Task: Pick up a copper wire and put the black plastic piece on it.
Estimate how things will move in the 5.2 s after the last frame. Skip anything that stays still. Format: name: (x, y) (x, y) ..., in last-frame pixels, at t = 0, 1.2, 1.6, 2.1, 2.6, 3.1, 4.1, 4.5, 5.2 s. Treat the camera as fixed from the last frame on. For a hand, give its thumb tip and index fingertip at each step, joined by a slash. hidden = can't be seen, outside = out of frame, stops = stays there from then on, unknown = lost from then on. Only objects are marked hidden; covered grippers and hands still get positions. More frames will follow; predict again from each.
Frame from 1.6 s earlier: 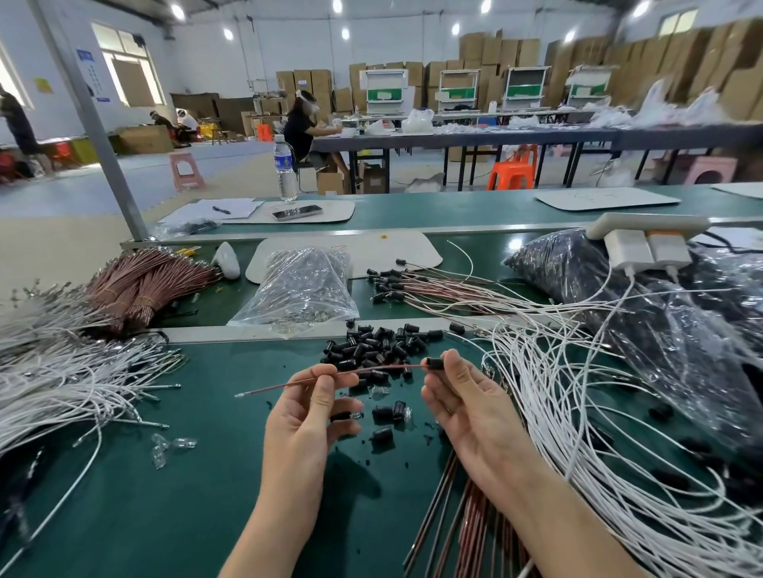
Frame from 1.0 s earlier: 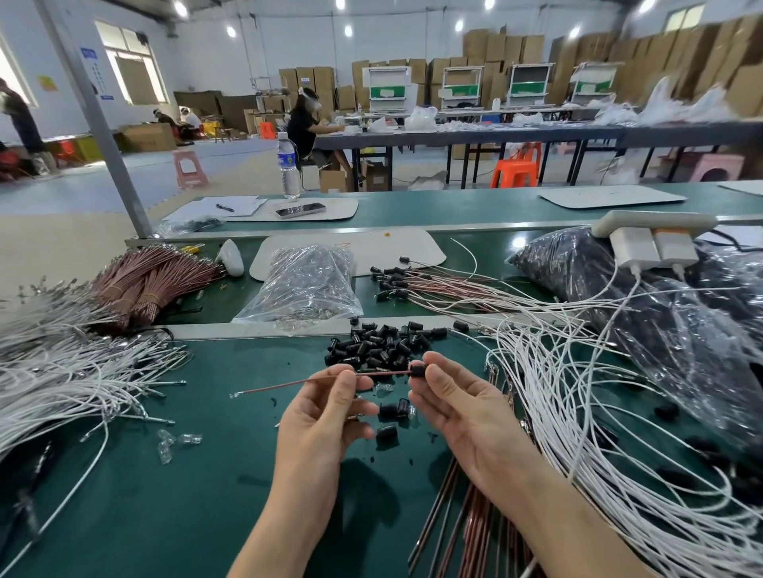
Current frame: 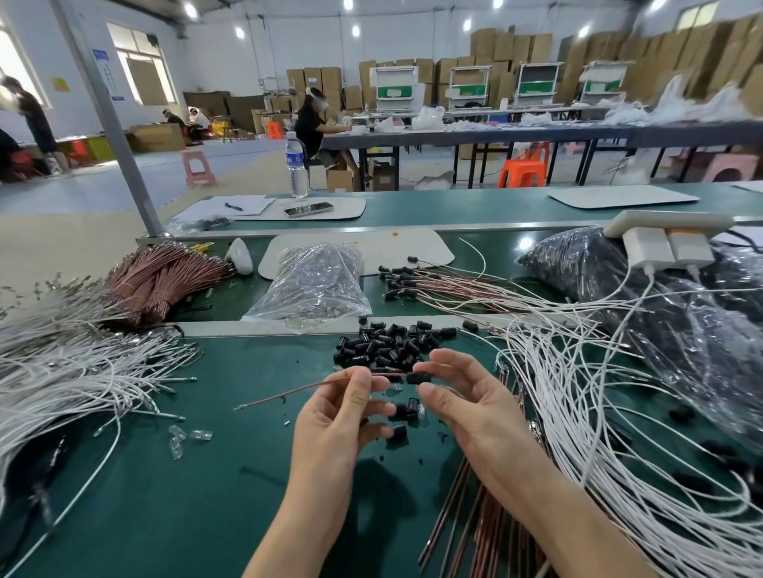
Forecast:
copper wire: (324, 383) (295, 390) (291, 392) (308, 390) (292, 397) (304, 388) (354, 376) (430, 376) (602, 342)
black plastic socket: (418, 378) (401, 393) (401, 400) (408, 407) (395, 394) (397, 396) (369, 378) (383, 381) (566, 330)
left hand: (367, 375)/(376, 375) (388, 388)/(385, 387) (391, 390)/(385, 390) (396, 393)/(392, 391) (380, 383)/(379, 384) (378, 382)/(381, 360) (358, 372)/(364, 377) (372, 378)/(374, 379) (480, 391)/(485, 395)
right hand: (423, 390)/(425, 354) (413, 398)/(409, 394) (410, 405)/(407, 405) (419, 418)/(422, 423) (398, 403)/(391, 380) (400, 403)/(392, 374) (458, 361)/(445, 365) (432, 382)/(408, 364) (587, 330)/(567, 320)

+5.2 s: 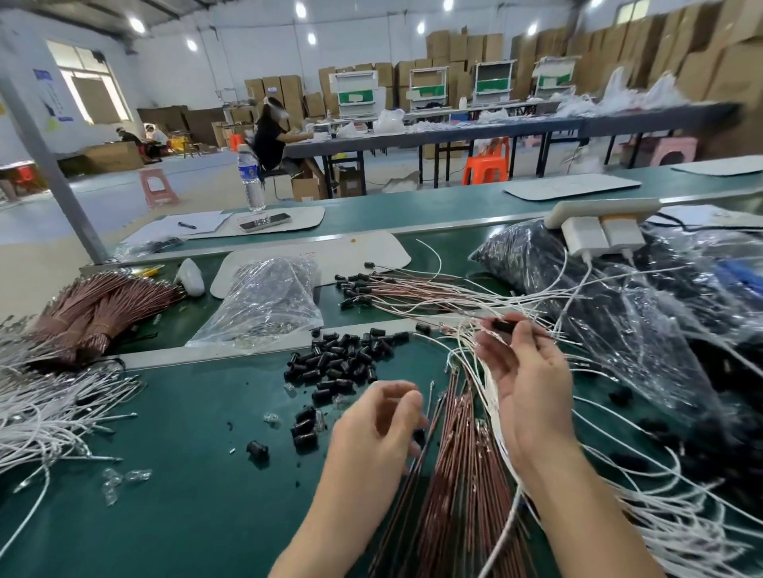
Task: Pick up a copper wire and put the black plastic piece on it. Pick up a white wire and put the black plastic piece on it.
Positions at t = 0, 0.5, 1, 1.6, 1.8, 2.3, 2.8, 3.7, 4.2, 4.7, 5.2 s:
copper wire: (536, 335) (607, 354) (597, 352) (480, 345) (484, 354) (439, 361) (434, 358) (434, 359) (424, 360) (416, 359) (412, 359)
black plastic socket: (503, 325) (568, 341) (556, 341) (459, 356) (461, 361) (415, 391) (404, 388) (431, 376) (419, 369) (408, 374) (401, 377)
white wire: hidden hidden (432, 376) (261, 449) (272, 451) (264, 444) (280, 442) (293, 451) (291, 452) (282, 451) (280, 451)
left hand: (420, 397)/(426, 399) (473, 375)/(465, 378) (370, 300)/(377, 324) (335, 454)/(334, 425) (400, 427)/(390, 408) (368, 404)/(381, 403) (381, 408)/(384, 406) (392, 424)/(396, 423) (390, 424)/(395, 423) (382, 422)/(376, 433) (382, 420)/(370, 433)
right hand: (522, 324)/(503, 316) (598, 345)/(579, 334) (587, 337)/(559, 331) (472, 331)/(446, 351) (470, 336)/(450, 348) (413, 362)/(389, 374) (401, 367)/(386, 371) (438, 354)/(401, 362) (421, 365)/(399, 354) (413, 372)/(389, 362) (405, 374)/(380, 363)

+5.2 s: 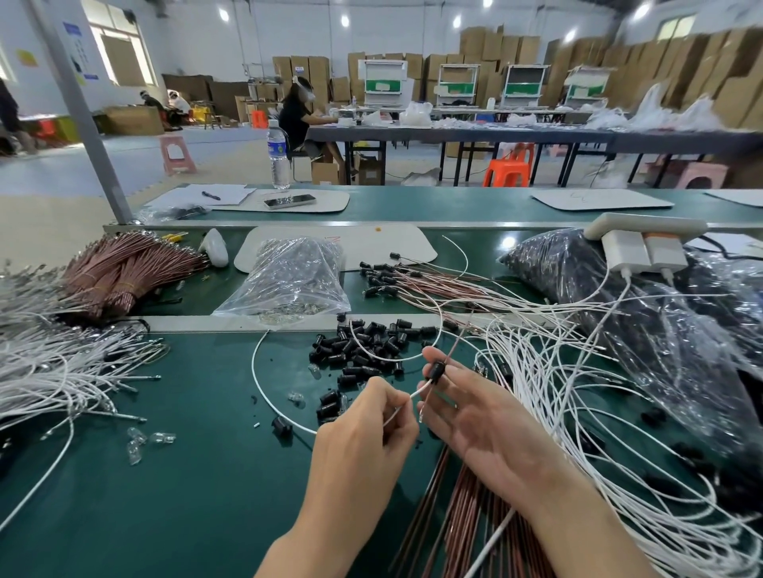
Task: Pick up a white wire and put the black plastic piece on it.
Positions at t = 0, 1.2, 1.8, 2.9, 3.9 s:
copper wire: (449, 355) (445, 362) (442, 361) (404, 339) (474, 366)
black plastic socket: (436, 372) (429, 375) (424, 388) (347, 350) (415, 381)
white wire: (312, 431) (310, 433) (312, 434) (532, 331) (545, 361)
left hand: (417, 412)/(405, 424) (423, 411)/(414, 416) (421, 409)/(413, 408) (343, 363)/(344, 337) (404, 386)/(404, 373)
right hand: (442, 369)/(416, 355) (433, 378)/(413, 372) (426, 376)/(402, 372) (587, 326)/(575, 337) (429, 365)/(413, 361)

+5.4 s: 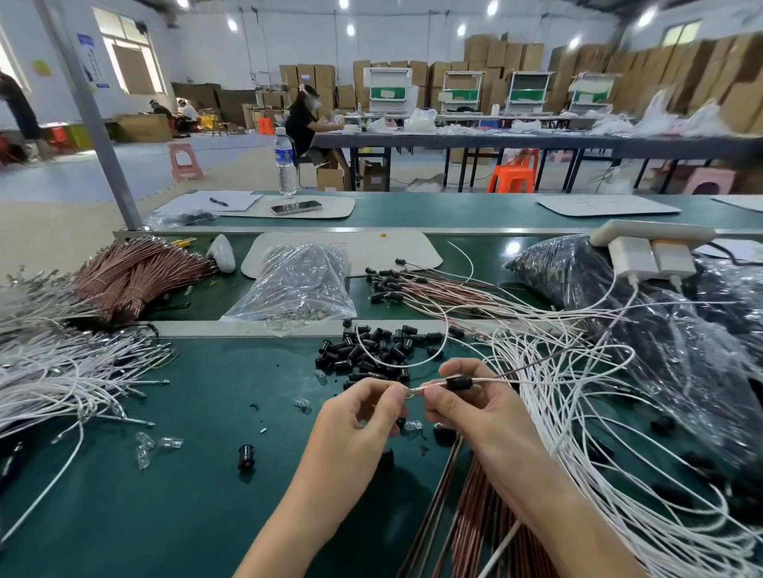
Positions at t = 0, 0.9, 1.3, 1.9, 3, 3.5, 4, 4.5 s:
copper wire: (501, 379) (497, 370) (496, 356) (496, 359) (503, 362) (503, 362) (479, 360) (481, 375)
black plastic socket: (459, 383) (451, 383) (453, 378) (454, 376) (469, 374) (468, 374) (445, 368) (437, 385)
white wire: (554, 355) (551, 347) (542, 325) (541, 324) (545, 335) (542, 336) (514, 327) (510, 335)
left hand: (403, 388)/(413, 397) (392, 385)/(397, 414) (402, 392)/(406, 411) (404, 393)/(403, 415) (417, 398)/(423, 405) (421, 396)/(425, 397) (399, 386)/(407, 400) (408, 390)/(413, 405)
right hand: (426, 390)/(434, 372) (421, 393)/(427, 364) (425, 391)/(428, 361) (424, 390)/(428, 347) (433, 387)/(431, 355) (433, 388)/(429, 358) (450, 362)/(432, 350) (416, 390)/(417, 377)

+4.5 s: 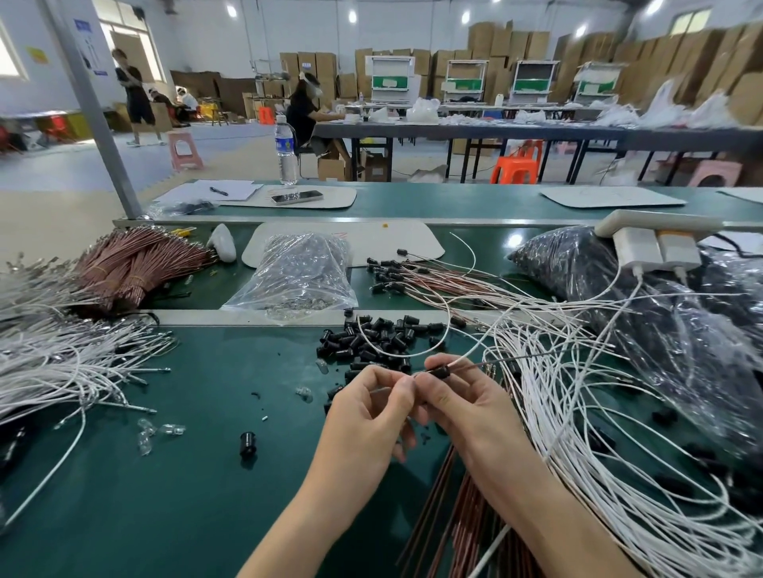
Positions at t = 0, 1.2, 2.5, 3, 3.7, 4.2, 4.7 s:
left hand: (410, 378)/(414, 394) (309, 387)/(313, 382) (407, 388)/(420, 372) (405, 384)/(419, 374) (405, 383)/(418, 372) (402, 390)/(414, 377) (414, 399)/(417, 374)
right hand: (418, 378)/(418, 366) (437, 378)/(430, 362) (432, 380)/(435, 363) (430, 380)/(433, 366) (431, 380)/(435, 365) (425, 382)/(429, 368) (424, 383)/(427, 370)

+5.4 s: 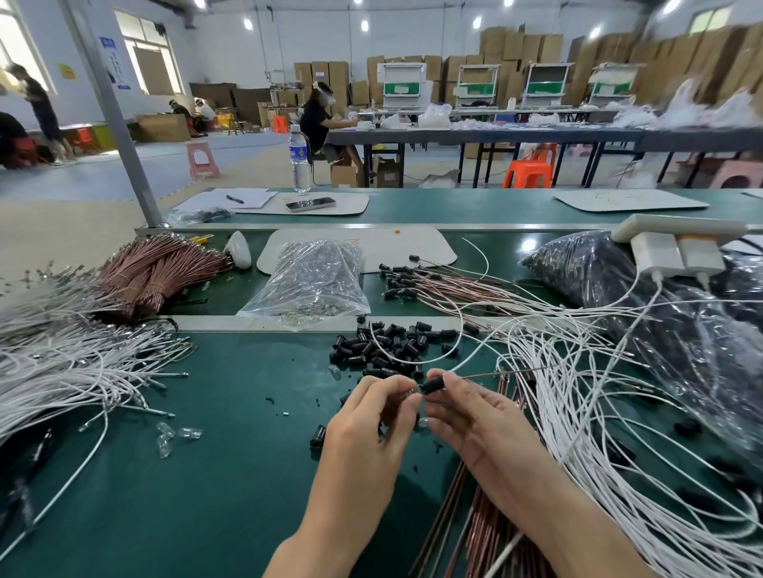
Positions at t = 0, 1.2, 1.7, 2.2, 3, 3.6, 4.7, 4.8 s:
copper wire: (486, 375) (491, 381) (491, 383) (477, 385) (474, 386) (472, 387) (450, 379) (426, 371)
black plastic socket: (432, 385) (406, 405) (395, 411) hidden hidden hidden hidden hidden
white wire: (507, 328) (503, 339) (502, 349) (499, 353) (494, 357) (492, 359) (493, 357) (482, 361)
left hand: (416, 397)/(422, 389) (428, 402)/(426, 394) (414, 400)/(418, 408) (400, 400)/(405, 419) (387, 397)/(390, 433) (378, 389)/(383, 420) (354, 370)/(357, 423) (332, 360)/(340, 400)
right hand: (444, 379)/(419, 377) (428, 394)/(422, 381) (430, 391)/(421, 393) (427, 397)/(414, 398) (416, 403)/(406, 408) (410, 404)/(402, 409) (453, 371)/(437, 362) (481, 362)/(465, 349)

